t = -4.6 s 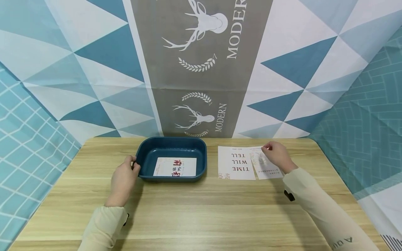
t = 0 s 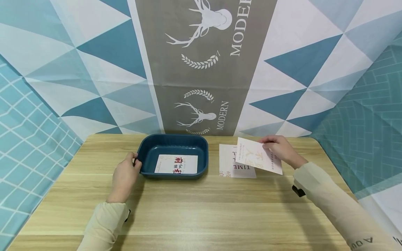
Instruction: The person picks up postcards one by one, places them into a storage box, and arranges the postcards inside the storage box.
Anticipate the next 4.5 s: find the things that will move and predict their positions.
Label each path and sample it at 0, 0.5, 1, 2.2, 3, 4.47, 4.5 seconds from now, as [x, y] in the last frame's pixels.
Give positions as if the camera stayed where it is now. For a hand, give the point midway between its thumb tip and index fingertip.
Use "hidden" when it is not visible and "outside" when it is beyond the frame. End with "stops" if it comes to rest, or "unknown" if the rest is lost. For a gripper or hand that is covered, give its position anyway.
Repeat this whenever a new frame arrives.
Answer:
white postcard with gold characters: [259, 155] [255, 156] [252, 156] [248, 155] [245, 155] [236, 154] [236, 154]
right hand: [260, 144] [255, 144] [251, 144] [247, 143] [244, 142] [235, 141] [234, 141]

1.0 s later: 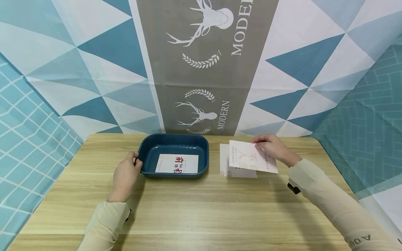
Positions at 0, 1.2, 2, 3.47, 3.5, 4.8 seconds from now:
white postcard with gold characters: [252, 156] [249, 155] [246, 155] [237, 153] [237, 153] [223, 152]
right hand: [252, 144] [248, 143] [244, 141] [235, 141] [235, 141] [222, 140]

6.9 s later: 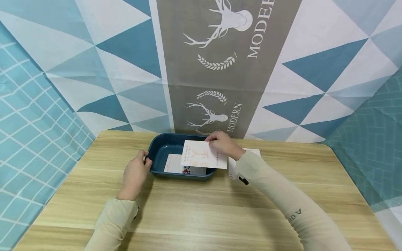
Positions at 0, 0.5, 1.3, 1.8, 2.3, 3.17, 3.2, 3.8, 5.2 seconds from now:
white postcard with gold characters: [204, 155] [197, 157] [189, 157] [187, 159] [185, 162] stops
right hand: [204, 143] [198, 145] [190, 146] [187, 148] [186, 150] [185, 156] stops

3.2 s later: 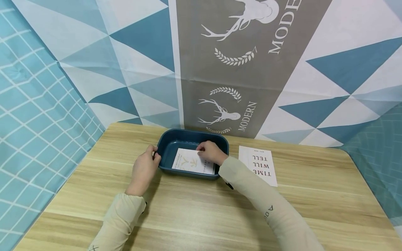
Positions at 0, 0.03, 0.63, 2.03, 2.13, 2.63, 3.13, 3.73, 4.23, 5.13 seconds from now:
right hand: [194, 153] [193, 153] [194, 154] [195, 154] [196, 153] [202, 146] [213, 144] [228, 144] [245, 148] [261, 155]

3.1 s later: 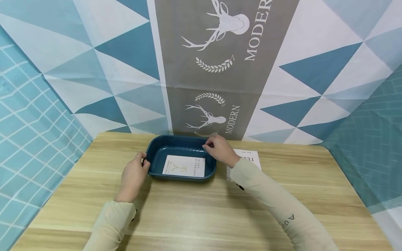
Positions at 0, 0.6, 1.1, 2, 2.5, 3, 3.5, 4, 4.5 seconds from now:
TIME WILL TELL postcard: [249, 158] [249, 158] [249, 158] [249, 158] [249, 158] [246, 167] [246, 167] [246, 168] [255, 166]
right hand: [201, 147] [215, 147] [231, 150] [247, 156] [251, 159] [252, 165] [251, 167] [251, 166] [261, 159]

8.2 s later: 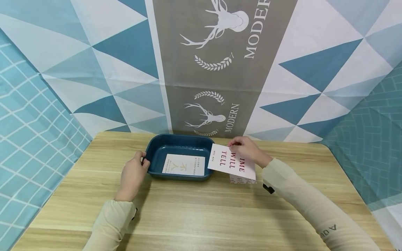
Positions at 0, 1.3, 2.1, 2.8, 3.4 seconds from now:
TIME WILL TELL postcard: [232, 161] [225, 159] [221, 157] [216, 156] [212, 157]
right hand: [226, 148] [219, 145] [213, 144] [209, 144] [204, 144]

